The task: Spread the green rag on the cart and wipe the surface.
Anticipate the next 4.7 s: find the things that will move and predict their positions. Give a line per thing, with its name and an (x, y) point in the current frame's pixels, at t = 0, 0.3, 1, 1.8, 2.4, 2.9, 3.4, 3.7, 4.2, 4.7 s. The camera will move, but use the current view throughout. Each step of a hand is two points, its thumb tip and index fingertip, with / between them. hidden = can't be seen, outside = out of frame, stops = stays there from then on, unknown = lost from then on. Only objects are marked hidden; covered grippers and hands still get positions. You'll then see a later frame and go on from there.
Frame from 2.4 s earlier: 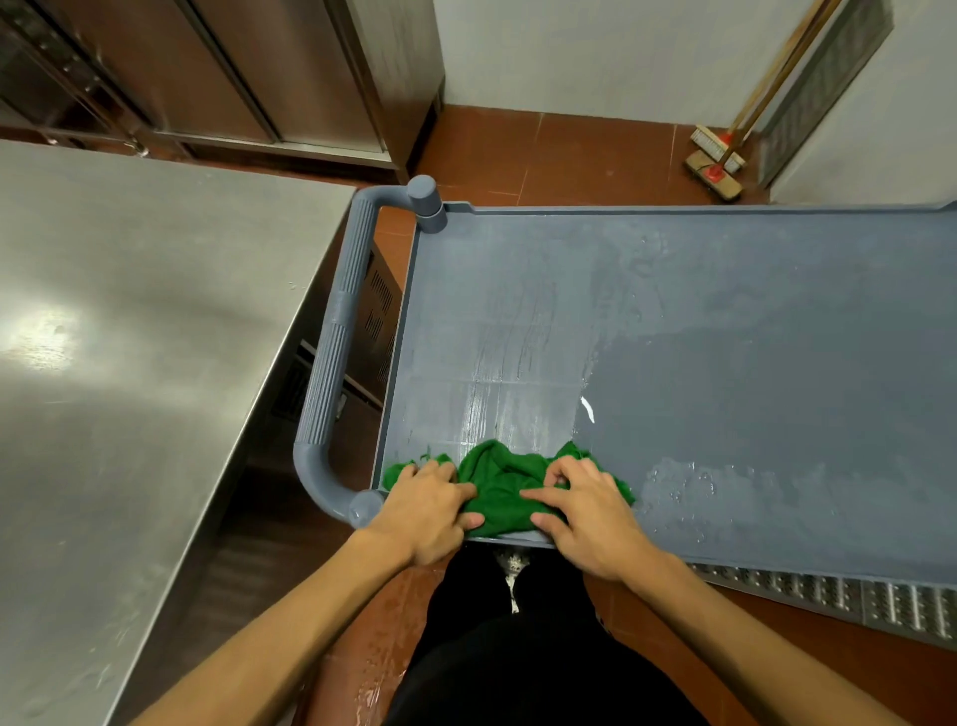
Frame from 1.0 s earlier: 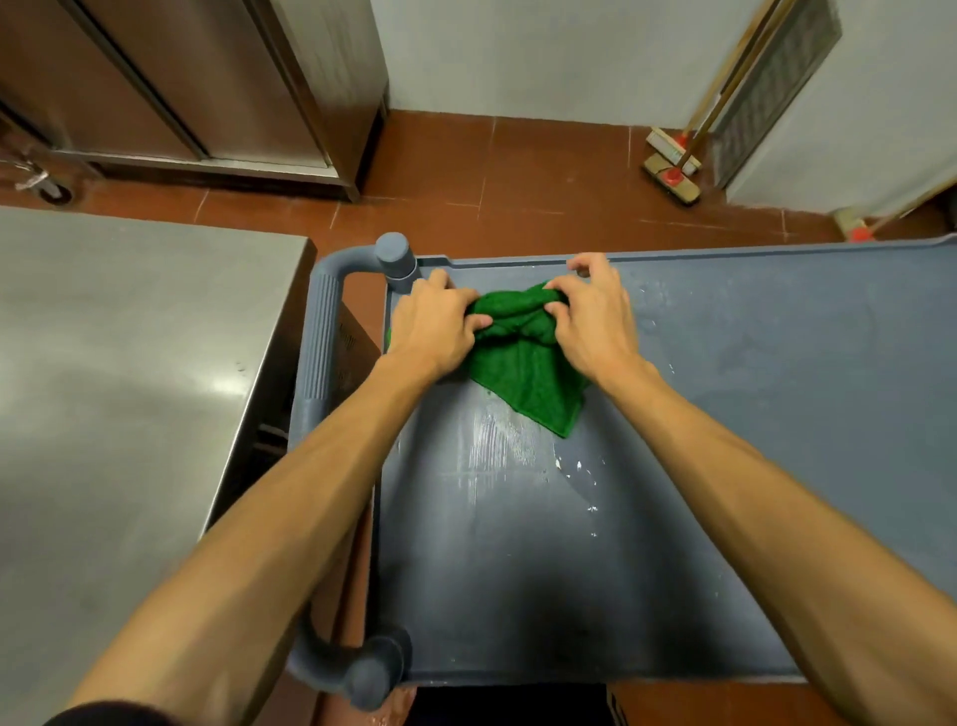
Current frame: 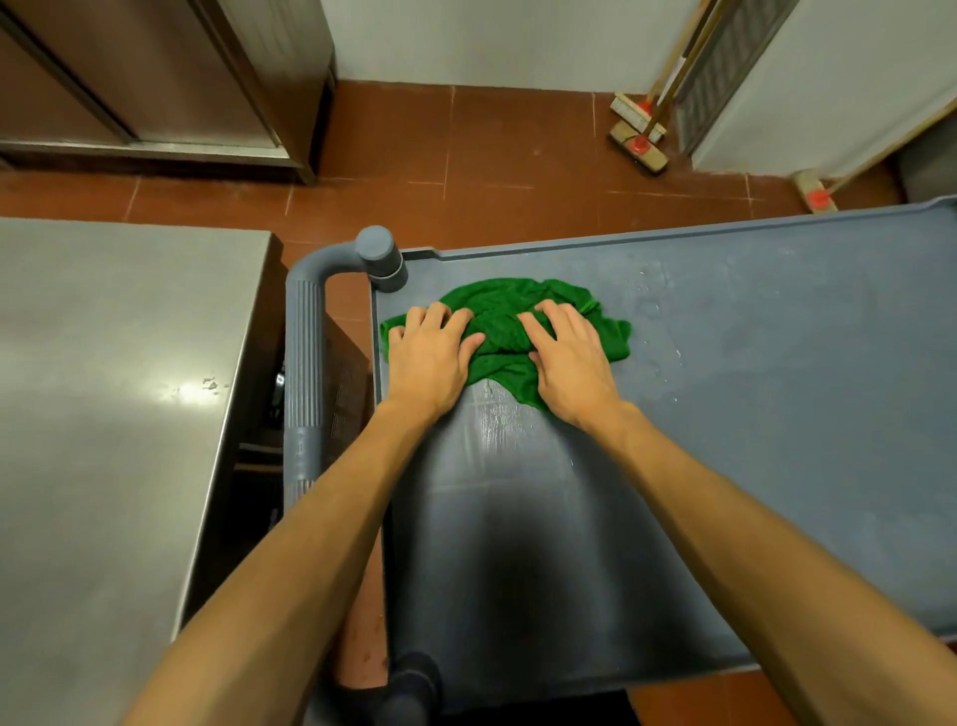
green rag: (504, 329) (507, 376) (540, 515) (567, 612) (578, 640) (601, 632) (593, 614) (593, 609) (587, 571) (666, 483)
left hand: (476, 335)/(461, 319) (480, 390)/(464, 372) (515, 547)/(490, 521) (542, 626)/(515, 618) (553, 638)/(527, 619) (583, 677)/(560, 656) (553, 658)/(527, 556) (540, 648)/(551, 644) (550, 575)/(528, 548) (602, 333)/(564, 358)
right hand: (542, 357)/(529, 317) (555, 416)/(531, 370) (601, 551)/(560, 504) (601, 649)/(578, 581) (624, 663)/(595, 607) (643, 671)/(641, 647) (650, 656)/(627, 550) (656, 626)/(654, 605) (658, 579)/(674, 563) (735, 358)/(733, 327)

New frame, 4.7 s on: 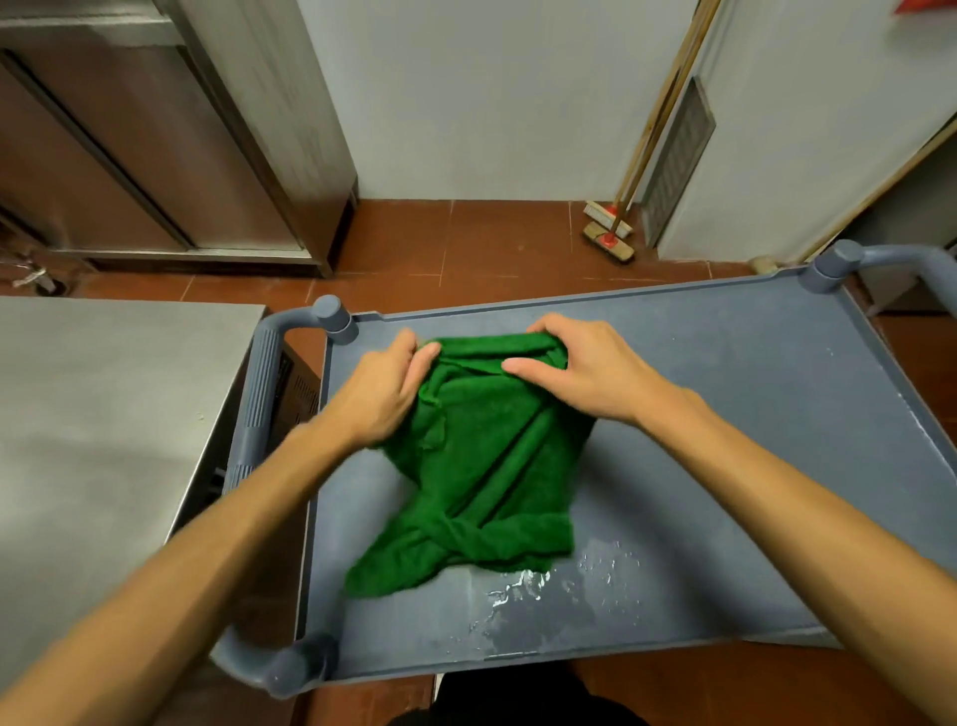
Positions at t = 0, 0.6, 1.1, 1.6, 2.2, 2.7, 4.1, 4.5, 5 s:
green rag: (481, 457) (535, 262) (521, 399) (523, 423) (517, 417) (544, 346) (523, 358) (523, 365) (526, 410)
left hand: (434, 350)/(413, 369) (507, 129)/(465, 114) (518, 437)/(485, 441) (488, 369)/(484, 359) (454, 338)/(453, 342) (452, 254)/(443, 259) (520, 368)/(508, 342) (509, 369)/(497, 358) (510, 420)/(497, 412)
right hand: (510, 361)/(525, 346) (590, 126)/(613, 116) (563, 466)/(570, 446) (589, 370)/(575, 348) (584, 357)/(580, 354) (635, 265)/(627, 263) (547, 387)/(542, 338) (553, 380)/(544, 357) (568, 436)/(550, 412)

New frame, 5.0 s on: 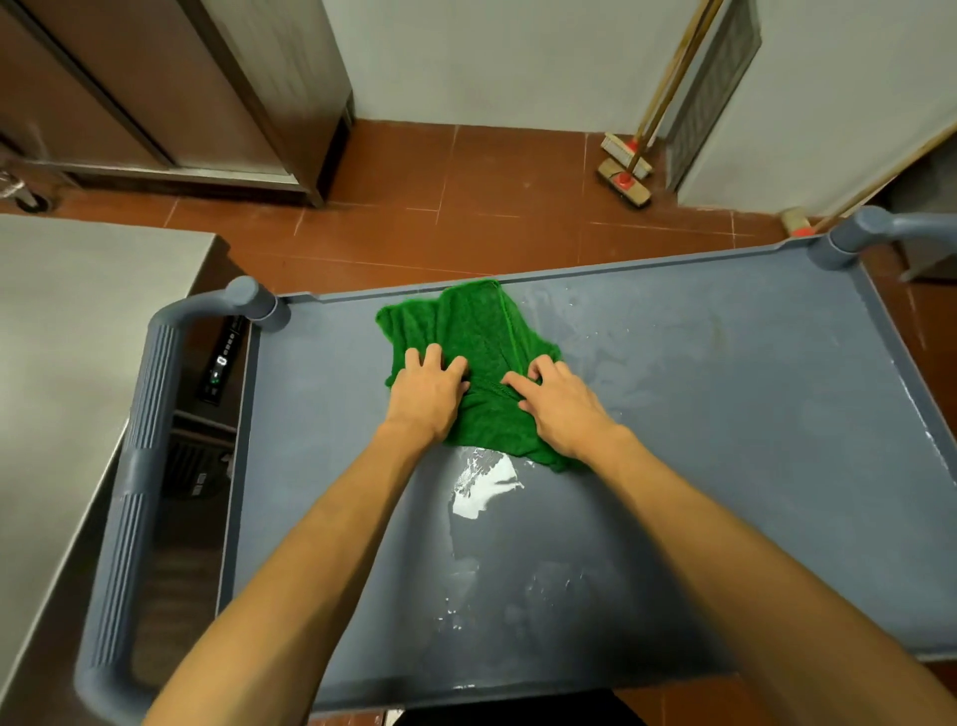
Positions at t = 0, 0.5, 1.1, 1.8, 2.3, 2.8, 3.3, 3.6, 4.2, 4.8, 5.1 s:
green rag: (481, 368) (488, 439) (490, 525) (495, 601) (489, 605) (484, 597) (482, 586) (509, 532) (525, 483) (511, 423) (550, 315)
left hand: (462, 379)/(451, 368) (470, 453)/(455, 445) (477, 546)/(465, 543) (491, 635)/(478, 618) (459, 674)/(443, 606) (490, 656)/(452, 621) (491, 628)/(457, 620) (477, 545)/(460, 518) (500, 506)/(467, 468) (425, 380)/(442, 364) (398, 257)/(426, 237)
right hand: (523, 400)/(507, 373) (538, 466)/(513, 436) (562, 555)/(513, 524) (558, 649)/(524, 610) (583, 669)/(526, 587) (534, 677)/(514, 569) (520, 643)/(523, 565) (547, 552)/(545, 481) (595, 427)/(589, 428) (626, 304)/(615, 298) (678, 178)/(658, 164)

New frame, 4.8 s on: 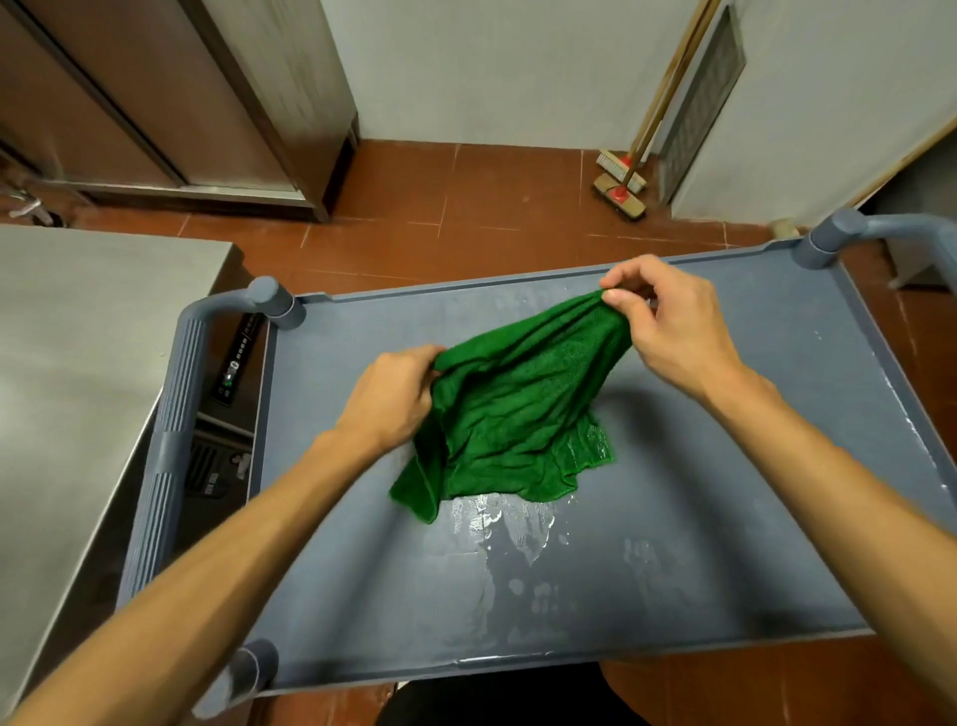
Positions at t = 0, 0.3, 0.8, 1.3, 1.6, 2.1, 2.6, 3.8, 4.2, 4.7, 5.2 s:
green rag: (513, 407) (547, 304) (558, 298) (555, 332) (548, 336) (553, 379) (554, 461) (551, 572) (549, 572) (546, 562) (551, 497)
left hand: (433, 369)/(448, 355) (409, 254)/(434, 236) (458, 288)/(469, 286) (495, 369)/(498, 335) (523, 376)/(517, 349) (522, 403)/(512, 401) (522, 470)/(507, 480) (516, 568)/(513, 604) (511, 562)/(521, 597) (506, 530)/(520, 543) (509, 443)/(511, 483)
right hand: (617, 294)/(606, 289) (657, 178)/(640, 167) (670, 248)/(652, 245) (599, 352)/(596, 336) (574, 360)/(578, 323) (588, 402)/(583, 386) (593, 482)/(583, 463) (599, 587)/(587, 561) (583, 579)/(579, 556) (572, 551)/(565, 533) (611, 442)/(604, 443)

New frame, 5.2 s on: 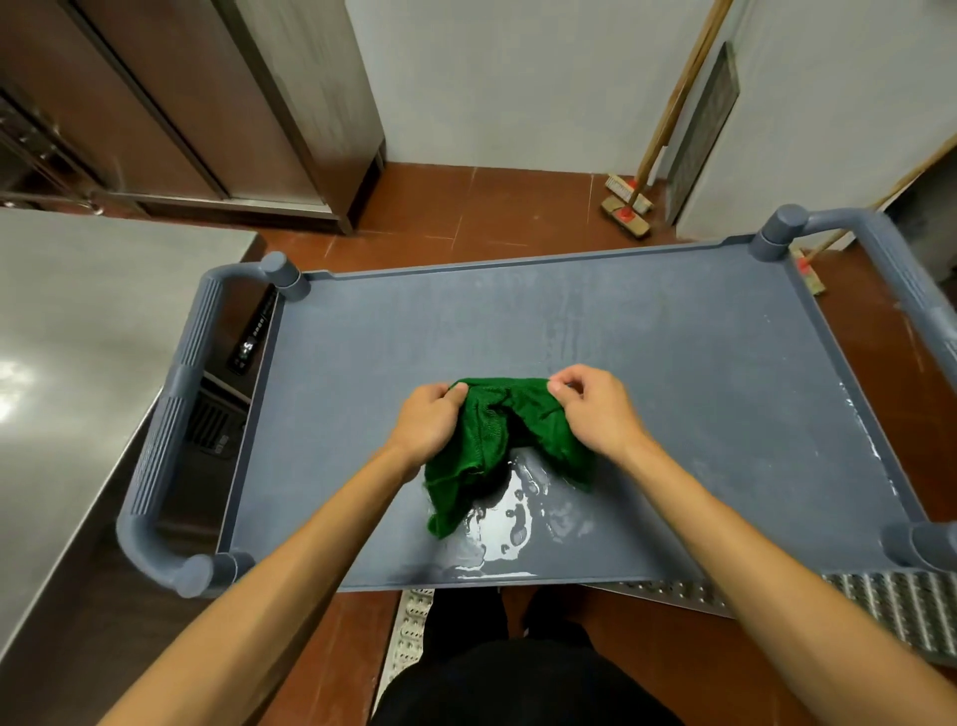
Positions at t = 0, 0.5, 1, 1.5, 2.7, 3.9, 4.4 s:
green rag: (498, 431) (516, 377) (521, 236) (556, 295) (553, 357) (537, 515) (534, 521)
left hand: (463, 382)/(462, 416) (469, 304)/(449, 326) (462, 141)/(453, 149) (521, 270)/(507, 278) (532, 378)/(531, 363) (517, 543)/(506, 540) (510, 526)/(499, 524)
right hand: (553, 386)/(549, 390) (579, 286)/(573, 293) (594, 116)/(587, 122) (616, 274)/(610, 278) (563, 373)/(568, 361) (544, 533)/(546, 518) (548, 540)/(550, 515)

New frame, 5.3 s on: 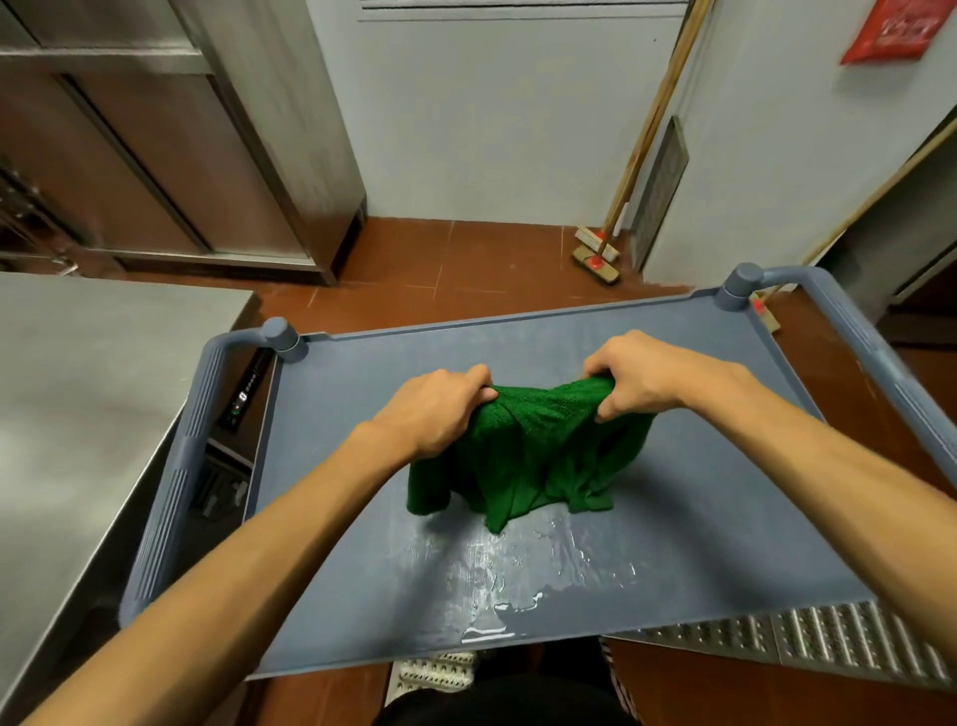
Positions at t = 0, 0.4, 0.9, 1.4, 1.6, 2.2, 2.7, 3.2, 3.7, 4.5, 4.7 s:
green rag: (531, 446) (568, 290) (592, 331) (582, 344) (583, 349) (600, 407) (620, 464) (632, 518) (644, 560) (681, 535) (675, 486)
left hand: (491, 386)/(476, 389) (529, 237)/(499, 242) (566, 307)/(544, 313) (577, 369)/(557, 346) (569, 371)/(559, 353) (577, 433)/(570, 411) (594, 497)/(584, 470) (605, 552)/(593, 524) (614, 597)/(604, 575) (615, 516)/(600, 483) (617, 452)/(606, 420)
right hand: (596, 421)/(588, 399) (636, 253)/(618, 238) (658, 325)/(645, 309) (638, 360)/(601, 334) (640, 371)/(604, 345) (660, 433)/(620, 404) (682, 492)/(635, 460) (699, 548)/(648, 510) (715, 582)/(655, 554) (750, 506)/(742, 486) (749, 442)/(751, 416)

